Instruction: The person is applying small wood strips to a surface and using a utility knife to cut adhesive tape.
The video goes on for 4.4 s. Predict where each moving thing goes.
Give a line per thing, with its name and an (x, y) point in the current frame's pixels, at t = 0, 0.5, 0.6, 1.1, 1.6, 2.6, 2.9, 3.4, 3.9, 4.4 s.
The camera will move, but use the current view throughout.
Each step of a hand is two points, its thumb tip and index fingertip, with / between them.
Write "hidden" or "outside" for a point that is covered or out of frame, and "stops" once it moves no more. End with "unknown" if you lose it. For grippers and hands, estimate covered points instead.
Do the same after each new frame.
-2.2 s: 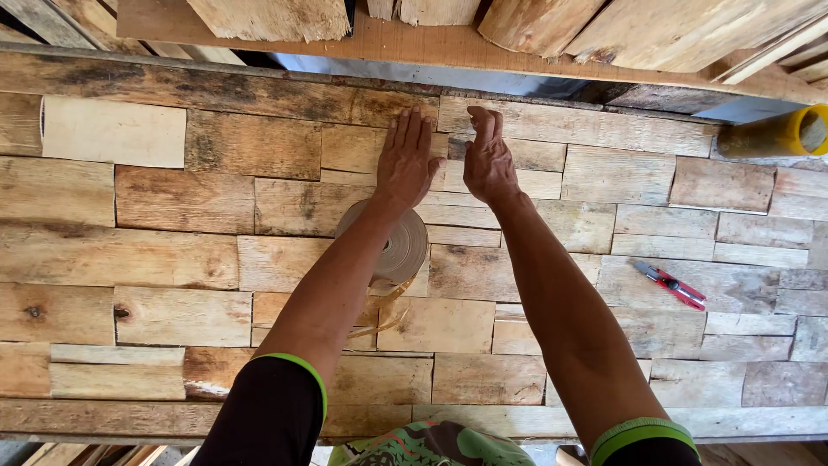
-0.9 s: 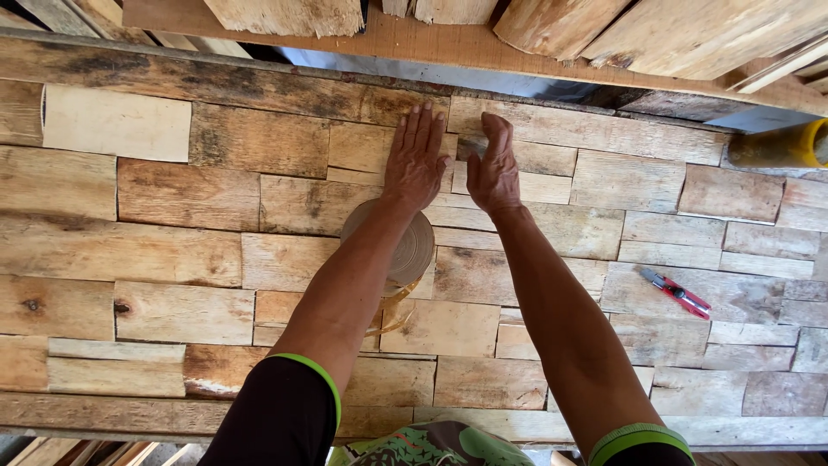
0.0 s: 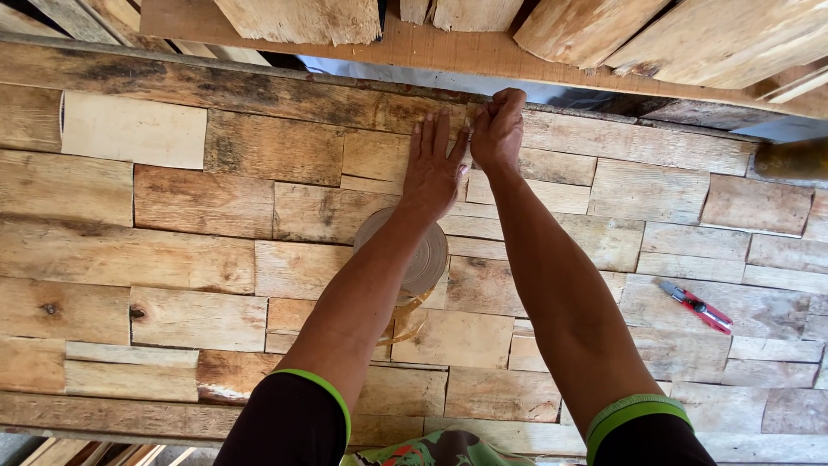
left hand: (467, 164)/(465, 126) (456, 174)/(465, 129) (459, 170)/(464, 127) (450, 169)/(463, 127) (451, 164)/(464, 134) (451, 163)/(463, 130) (450, 160)/(460, 134) (459, 166)/(447, 115) (438, 139)/(472, 108) (464, 170)/(450, 109)
right hand: (485, 108)/(498, 99) (482, 110)/(498, 98) (480, 111)/(498, 98) (485, 110)/(504, 96) (498, 112)/(506, 97) (486, 145)/(470, 109) (499, 146)/(477, 104) (489, 144)/(480, 104) (485, 144)/(481, 100) (486, 146)/(490, 99)

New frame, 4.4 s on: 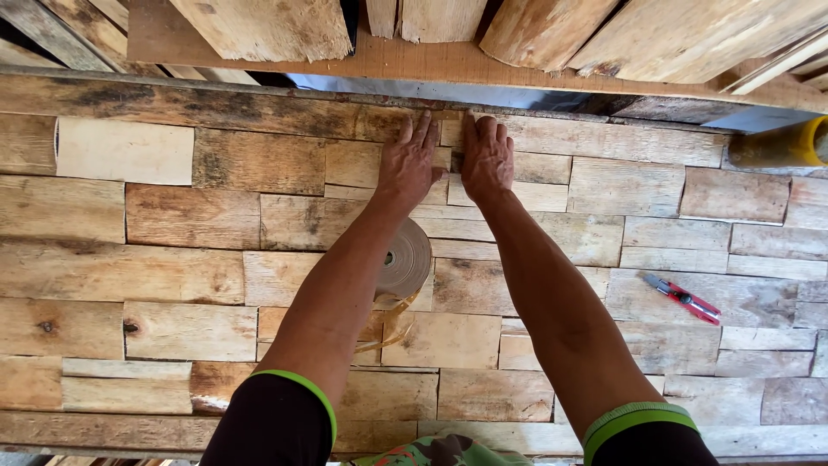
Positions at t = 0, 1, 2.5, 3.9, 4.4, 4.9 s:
red utility knife: (684, 299) (684, 299) (525, 133) (506, 121) (503, 123) (497, 116)
left hand: (449, 177)/(433, 120) (449, 170)/(423, 113) (320, 331)/(266, 334) (321, 325)/(266, 327) stops
right hand: (470, 153)/(470, 109) (672, 295)/(689, 268) (503, 124)/(507, 127) (486, 113)/(488, 119) (483, 113)/(488, 124) (477, 104)/(479, 121)

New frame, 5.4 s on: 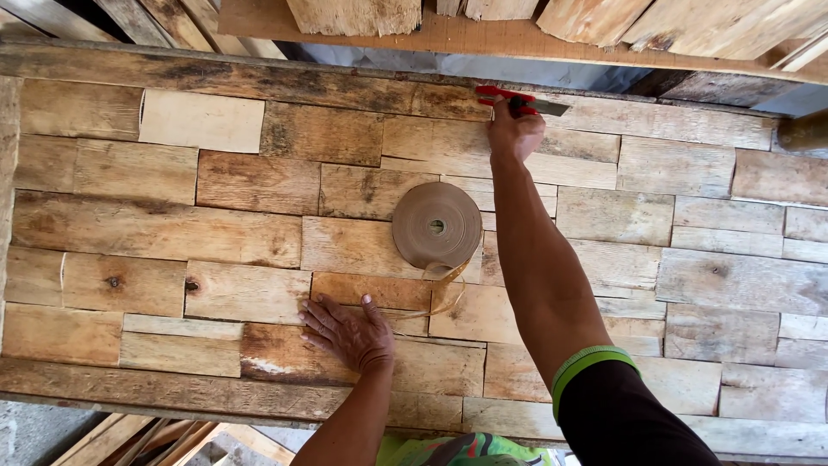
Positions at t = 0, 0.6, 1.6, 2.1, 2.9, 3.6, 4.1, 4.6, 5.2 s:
red utility knife: (520, 101) (528, 109) (533, 108) (546, 106) (548, 110) (526, 101) (569, 119) (530, 264) (515, 321)
left hand: (366, 293)/(315, 295) (365, 291)/(315, 295) (367, 293)/(316, 296) (365, 292)/(315, 295) (366, 289)/(316, 290) (367, 291)/(317, 292) (363, 294)/(316, 296) (348, 302)/(313, 297) (380, 301)/(374, 294)
right hand: (499, 94)/(502, 108) (509, 100)/(512, 112) (514, 100)/(519, 114) (527, 96)/(529, 113) (528, 101)/(531, 118) (505, 96)/(510, 105) (550, 110)/(565, 102) (520, 281)/(511, 275) (509, 333)/(512, 328)

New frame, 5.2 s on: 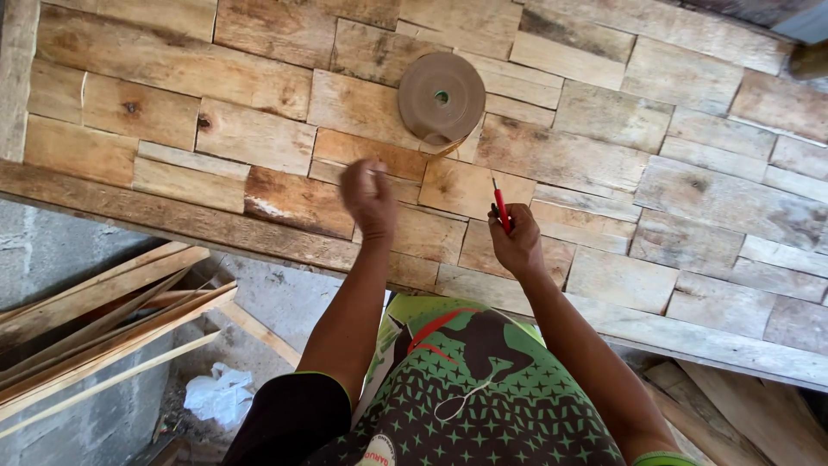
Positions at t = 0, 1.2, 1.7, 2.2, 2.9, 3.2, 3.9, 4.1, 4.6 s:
red utility knife: (501, 210) (469, 195) (476, 199) (482, 201) (512, 212) (513, 218) (527, 209) stops
short strip of brown perforated tape: hidden (425, 220) (431, 230) (422, 231) (401, 188) (406, 198) (517, 260) (550, 283) (639, 324)
left hand: (379, 163)/(375, 158) (434, 193)/(408, 145) (441, 197)/(438, 154) (444, 204)/(439, 155) (405, 188)/(399, 168) (416, 200)/(403, 163) (511, 255)/(508, 252) (538, 277)/(537, 272) (632, 306)/(630, 302)
right hand: (493, 217)/(496, 215) (472, 208)/(483, 194) (474, 213)/(486, 193) (481, 214)/(493, 192) (513, 226)/(522, 213) (515, 228)/(522, 214) (532, 273)/(522, 262) (571, 291)/(563, 287) (652, 335)/(646, 323)

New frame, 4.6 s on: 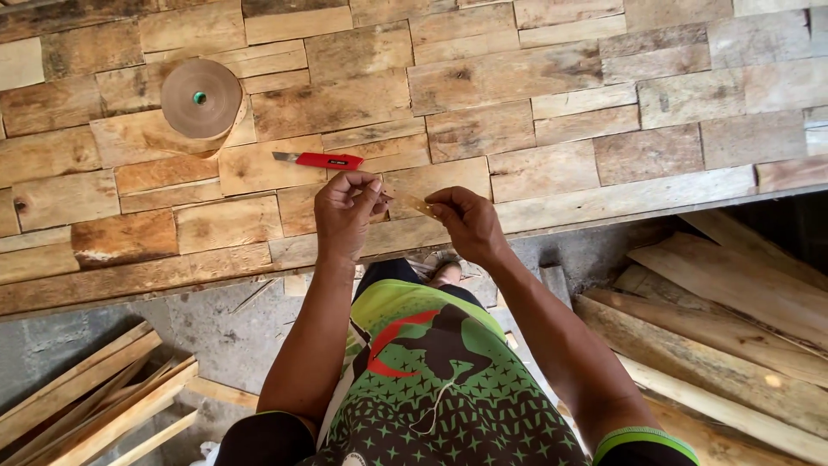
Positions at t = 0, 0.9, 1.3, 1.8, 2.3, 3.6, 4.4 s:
short strip of brown perforated tape: (409, 201) (414, 123) (464, 82) outside outside outside outside
left hand: (378, 183)/(377, 181) (391, 102)/(389, 105) (456, 53)/(448, 53) outside outside outside outside
right hand: (435, 207)/(430, 201) (457, 136)/(459, 114) (480, 92)/(476, 92) outside outside outside outside

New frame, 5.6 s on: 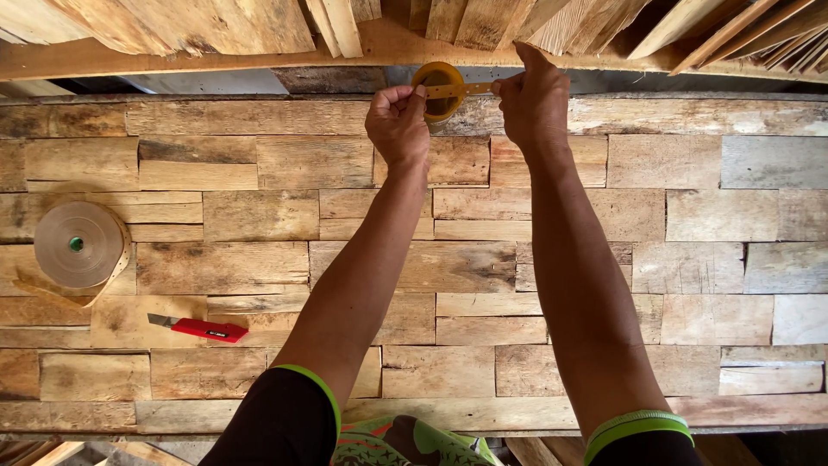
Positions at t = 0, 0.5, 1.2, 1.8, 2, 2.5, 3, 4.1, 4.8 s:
red utility knife: (202, 329) (202, 329) (202, 329) (202, 329) (202, 329) (202, 329) (202, 329) (159, 335) (148, 261)
short strip of brown perforated tape: (459, 89) (431, 85) (417, 93) (390, 90) (429, 89) (433, 92) (392, 98) outside outside
left hand: (419, 87)/(412, 89) (402, 86)/(379, 83) (388, 87)/(362, 84) (384, 78)/(360, 63) (413, 78)/(395, 60) (403, 89)/(380, 86) (350, 92)/(326, 90) (147, 463)/outside outside
right hand: (501, 78)/(517, 45) (444, 116)/(455, 60) (418, 139)/(426, 81) (400, 133)/(454, 49) (423, 112)/(473, 33) (419, 147)/(429, 72) (420, 145)/(440, 78) (239, 320)/(218, 299) (196, 251)/(197, 239)

